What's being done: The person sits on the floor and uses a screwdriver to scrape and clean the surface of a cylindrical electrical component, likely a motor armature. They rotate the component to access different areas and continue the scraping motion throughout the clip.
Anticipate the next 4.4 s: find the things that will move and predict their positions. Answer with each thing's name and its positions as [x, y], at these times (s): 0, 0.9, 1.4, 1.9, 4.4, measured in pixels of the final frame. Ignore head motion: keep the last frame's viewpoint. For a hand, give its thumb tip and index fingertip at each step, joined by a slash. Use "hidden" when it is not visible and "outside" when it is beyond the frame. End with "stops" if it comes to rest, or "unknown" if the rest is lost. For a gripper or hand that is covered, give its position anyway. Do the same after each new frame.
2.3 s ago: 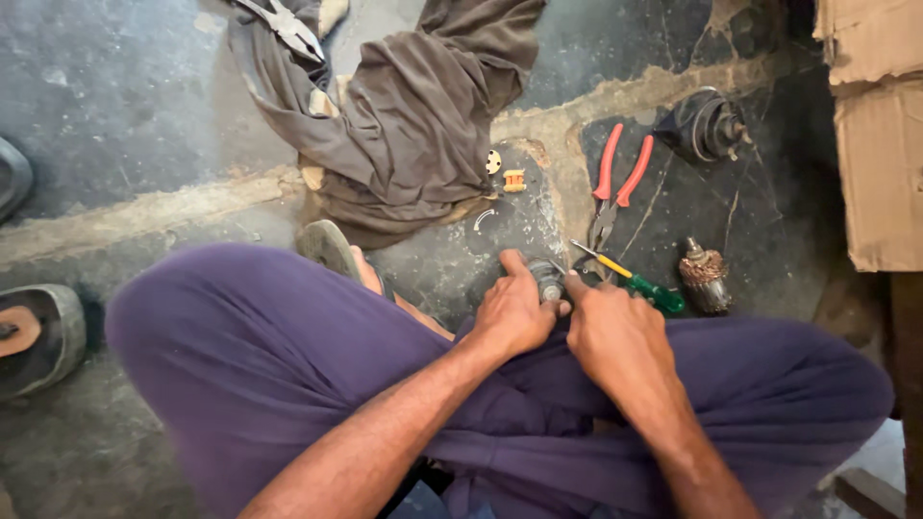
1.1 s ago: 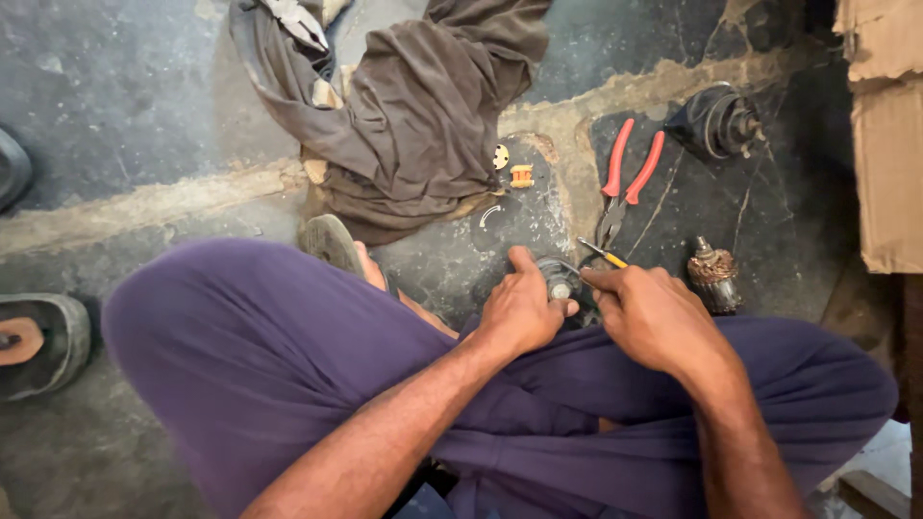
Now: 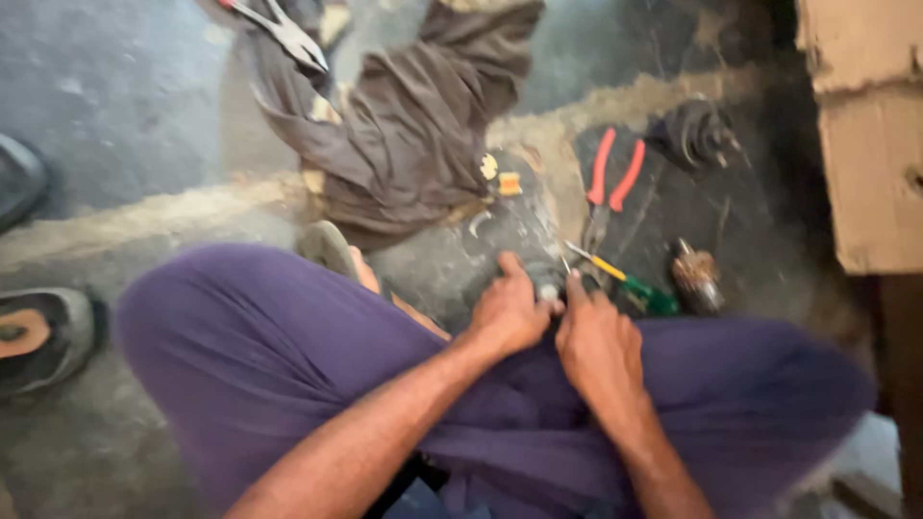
left hand: [545, 304]/[499, 271] [547, 304]/[502, 271] [548, 308]/[501, 269] [544, 306]/[500, 267] [503, 240]/[464, 190]
right hand: [559, 309]/[562, 273] [570, 310]/[562, 283] [575, 307]/[565, 285] [575, 306]/[562, 285] [518, 248]/[540, 231]

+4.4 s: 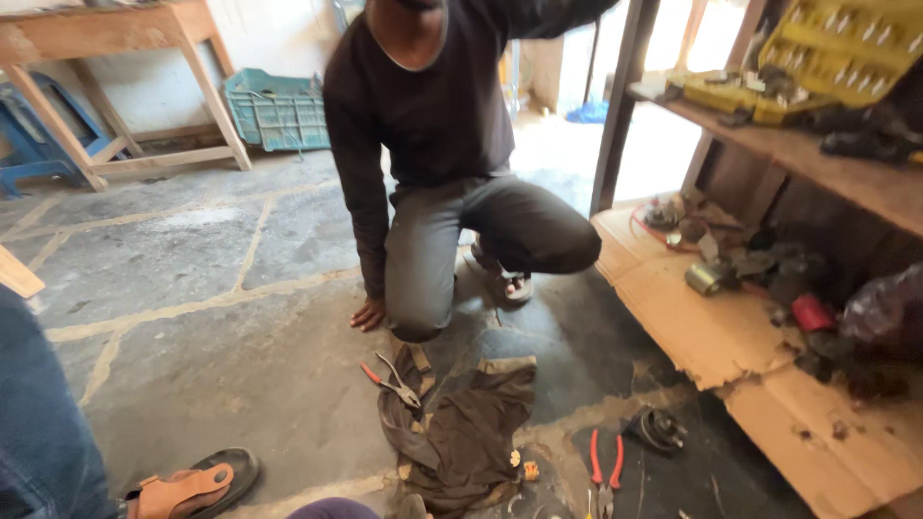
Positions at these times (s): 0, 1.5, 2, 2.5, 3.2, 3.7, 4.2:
round metal motor component: hidden [536, 455] [538, 461] [534, 481] [532, 487] [538, 502] [539, 504]
green and yellow screwdriver: hidden [573, 482] [572, 481] [571, 505] [568, 513] outside outside
left hand: [534, 493]/[506, 464] [535, 445]/[538, 444] [546, 457]/[542, 457] [551, 483]/[535, 482] [546, 472]/[540, 477] outside/[524, 474] [549, 515]/[525, 479]
right hand: [556, 515]/[574, 502] [571, 499]/[577, 472] [575, 498]/[574, 469] [578, 518]/[574, 499] outside/[571, 498] outside outside

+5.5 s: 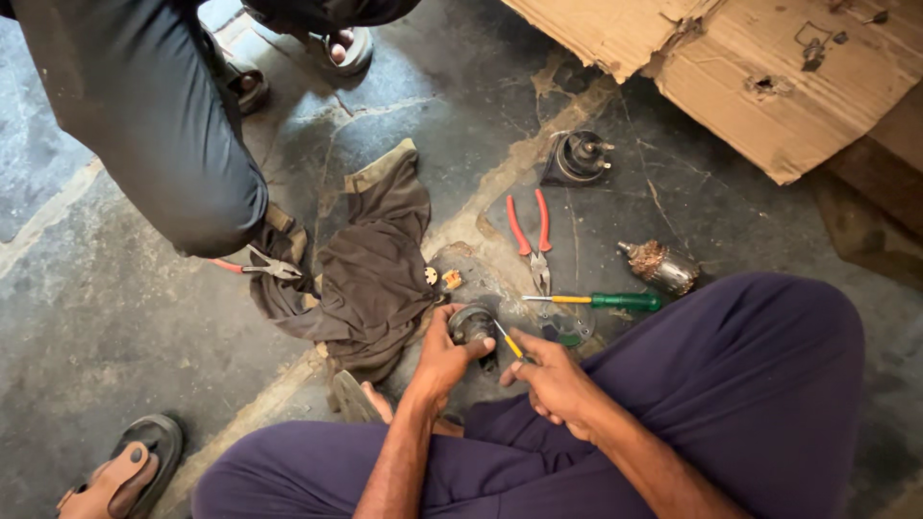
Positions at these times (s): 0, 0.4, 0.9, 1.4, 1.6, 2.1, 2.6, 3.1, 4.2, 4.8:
round metal motor component: [473, 330] [475, 334] [483, 329] [479, 332] [482, 330] [489, 326] [492, 327] hidden [475, 321] [479, 340]
green and yellow screwdriver: [516, 350] [514, 346] [512, 343] [518, 350] [517, 346] [528, 319] [529, 311] [544, 242] [547, 267] [542, 267]
left hand: [492, 344]/[472, 312] [494, 350]/[480, 312] [497, 327]/[485, 315] [487, 326]/[482, 315] [490, 320]/[484, 317] [470, 308]/[474, 304] [478, 319]/[475, 311] [477, 308]/[475, 292] [469, 315]/[442, 314] [461, 313]/[452, 303]
right hand: [518, 370]/[513, 330] [523, 357]/[513, 332] [509, 352]/[506, 325] [520, 364]/[510, 335] [514, 356]/[510, 328] [513, 335]/[518, 312] [523, 326]/[520, 317] [532, 250]/[519, 248] [556, 262]/[535, 265] [546, 251]/[525, 254]

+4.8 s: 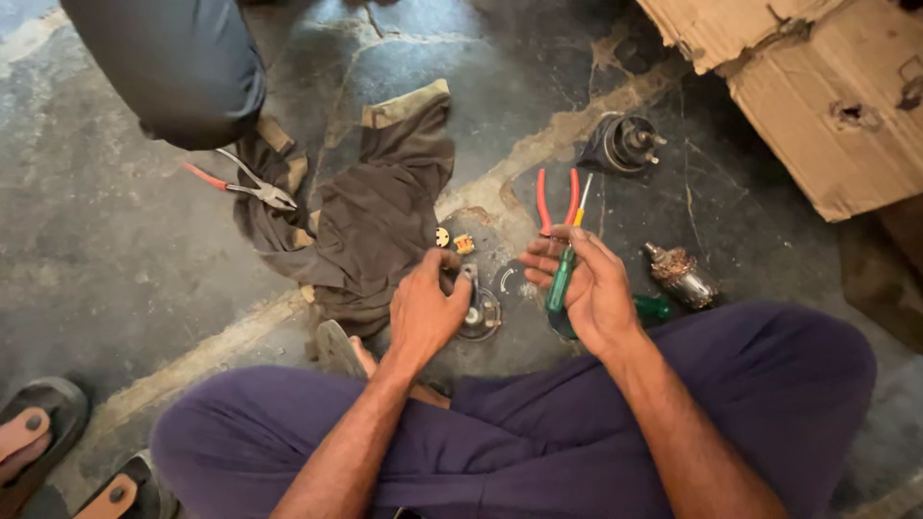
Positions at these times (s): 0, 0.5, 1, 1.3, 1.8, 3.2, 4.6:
round metal motor component: [477, 313] [478, 313] [473, 328] [476, 342] [485, 326] [493, 335] [493, 334]
green and yellow screwdriver: [570, 251] [568, 250] [572, 249] [574, 248] [551, 258] [498, 325] [505, 317]
left hand: [464, 280]/[455, 266] [481, 289]/[476, 259] [472, 307]/[453, 268] [477, 345]/[438, 283] [515, 342]/[460, 299] [504, 338]/[469, 313] [510, 359]/[464, 314]
right hand: [580, 235]/[553, 233] [580, 232]/[552, 231] [581, 231]/[555, 231] [581, 230]/[557, 231] [545, 277]/[550, 236] [510, 357]/[506, 319] [508, 325]/[505, 318]

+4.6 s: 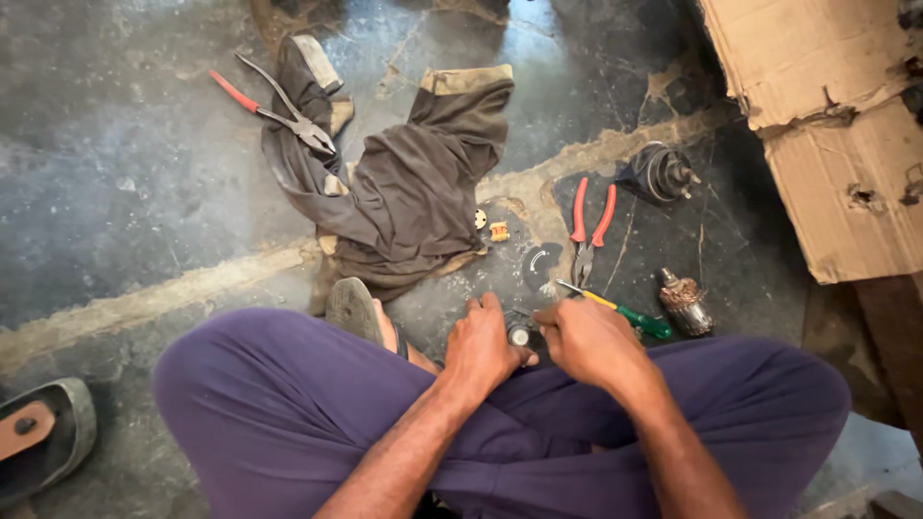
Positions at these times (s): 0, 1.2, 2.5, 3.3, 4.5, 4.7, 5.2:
right hand: [545, 328]/[539, 319] [545, 355]/[541, 331] [556, 334]/[546, 324] [540, 327]/[536, 324] [547, 342]/[543, 318] [560, 336]/[553, 321] [555, 325]/[547, 315]

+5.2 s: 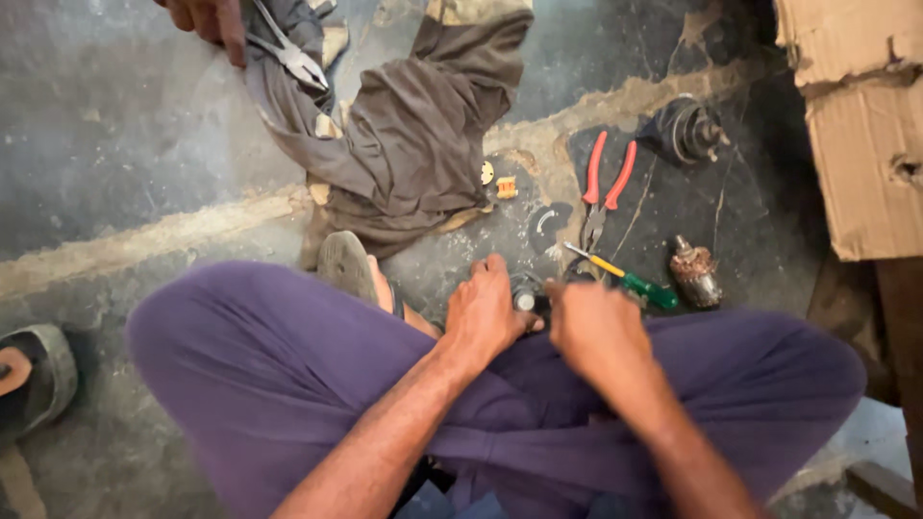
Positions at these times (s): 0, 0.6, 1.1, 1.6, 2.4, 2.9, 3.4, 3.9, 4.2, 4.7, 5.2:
right hand: [565, 300]/[557, 289] [559, 309]/[549, 290] [556, 322]/[551, 286] [555, 301]/[547, 289] [558, 310]/[548, 290] [554, 316]/[549, 288] [568, 291]/[559, 277] [553, 307]/[556, 270] [562, 293]/[555, 277] [557, 307]/[558, 285] [564, 302]/[561, 281]

